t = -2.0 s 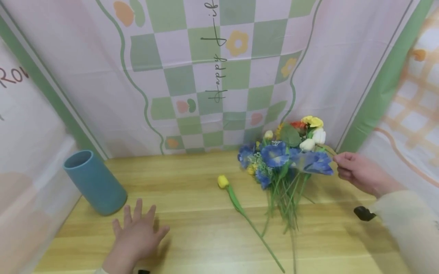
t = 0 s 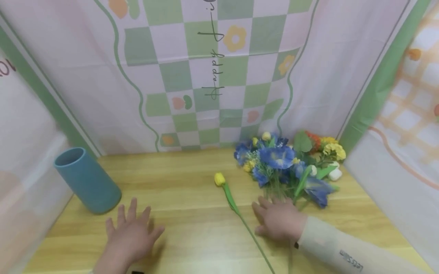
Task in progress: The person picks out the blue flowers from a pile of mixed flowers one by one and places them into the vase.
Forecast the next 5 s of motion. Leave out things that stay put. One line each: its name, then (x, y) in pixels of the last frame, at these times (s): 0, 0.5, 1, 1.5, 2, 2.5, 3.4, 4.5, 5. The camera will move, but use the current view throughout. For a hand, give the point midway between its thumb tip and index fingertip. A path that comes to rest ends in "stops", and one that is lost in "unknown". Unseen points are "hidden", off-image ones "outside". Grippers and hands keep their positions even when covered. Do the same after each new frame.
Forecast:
teal vase: (89, 182) (89, 182) (89, 182) (89, 181) (96, 180) (121, 180) (173, 191) (173, 192) (179, 192)
yellow tulip: (241, 218) (241, 218) (241, 218) (240, 212) (272, 196) (275, 202) (272, 204) (224, 208) (208, 215)
blue iris: (277, 158) (290, 159) stops
blue iris: (317, 190) (335, 190) stops
right hand: (261, 219) (277, 213) (272, 218) (251, 236) (273, 215) (282, 219) (286, 216) (243, 223) (227, 221)

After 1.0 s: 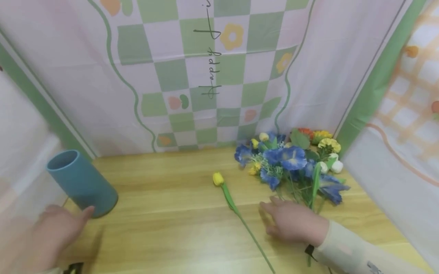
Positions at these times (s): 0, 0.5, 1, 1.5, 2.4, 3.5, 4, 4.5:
teal vase: (83, 184) (84, 184) (91, 183) (116, 183) (171, 193) (171, 194) (178, 194) (178, 194)
yellow tulip: (241, 218) (239, 212) (271, 196) (275, 202) (272, 204) (224, 210) (208, 219) (208, 219)
right hand: (272, 218) (251, 236) (272, 215) (281, 219) (285, 216) (242, 224) (227, 222) (279, 199)

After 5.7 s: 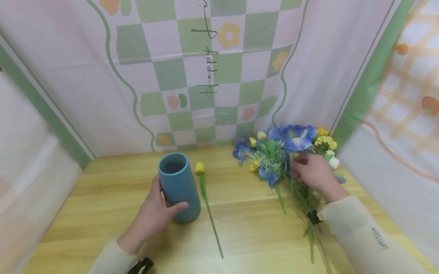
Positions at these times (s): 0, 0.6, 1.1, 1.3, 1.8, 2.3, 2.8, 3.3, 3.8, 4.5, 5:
blue iris: (293, 138) (221, 149) (203, 166) (181, 148) (107, 69) (146, 111) (159, 111) (148, 117) (156, 143) (171, 164) (172, 163)
left hand: (183, 184) (224, 206) (219, 211) (206, 196) (166, 130) (180, 155) (175, 155) (174, 157) (173, 159) (173, 163) (182, 181)
right hand: (300, 163) (236, 179) (219, 195) (225, 196) (245, 205) (248, 216) (249, 222) (251, 225) (253, 228) (266, 229) (268, 227)

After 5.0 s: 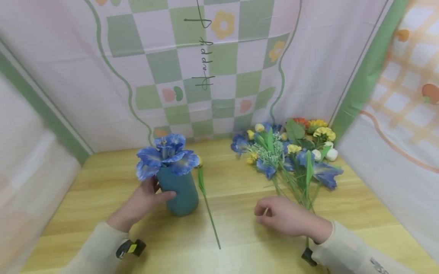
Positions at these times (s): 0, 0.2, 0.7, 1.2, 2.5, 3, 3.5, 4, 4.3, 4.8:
white tulip: (308, 182) (308, 182) (308, 182) (307, 185) (246, 193) (211, 198) (206, 206) stops
right hand: (264, 219) (269, 216) (291, 199) (315, 198) (255, 197) (218, 204) (218, 208) (271, 177) (303, 169) (315, 178)

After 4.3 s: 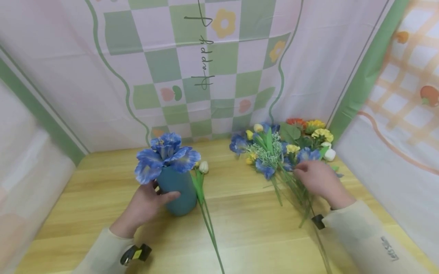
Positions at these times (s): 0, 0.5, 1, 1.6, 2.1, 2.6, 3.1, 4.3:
red-orange flower with leaves: (292, 130) (292, 130) (292, 131) (295, 115) (286, 109) (246, 124) (211, 154) (205, 177)
right hand: (302, 169) (314, 178) (314, 175) (311, 164) (297, 168) (264, 190) (233, 212) (242, 214)

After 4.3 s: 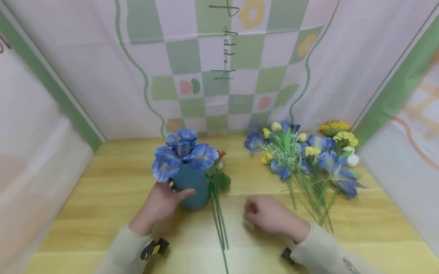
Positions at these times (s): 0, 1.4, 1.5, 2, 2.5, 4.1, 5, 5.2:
blue iris: (338, 172) (338, 172) (338, 172) (338, 166) (346, 159) (178, 180) (41, 203) (46, 202)
left hand: (196, 174) (196, 176) (196, 175) (195, 174) (196, 175) (208, 205) (137, 167) (140, 163)

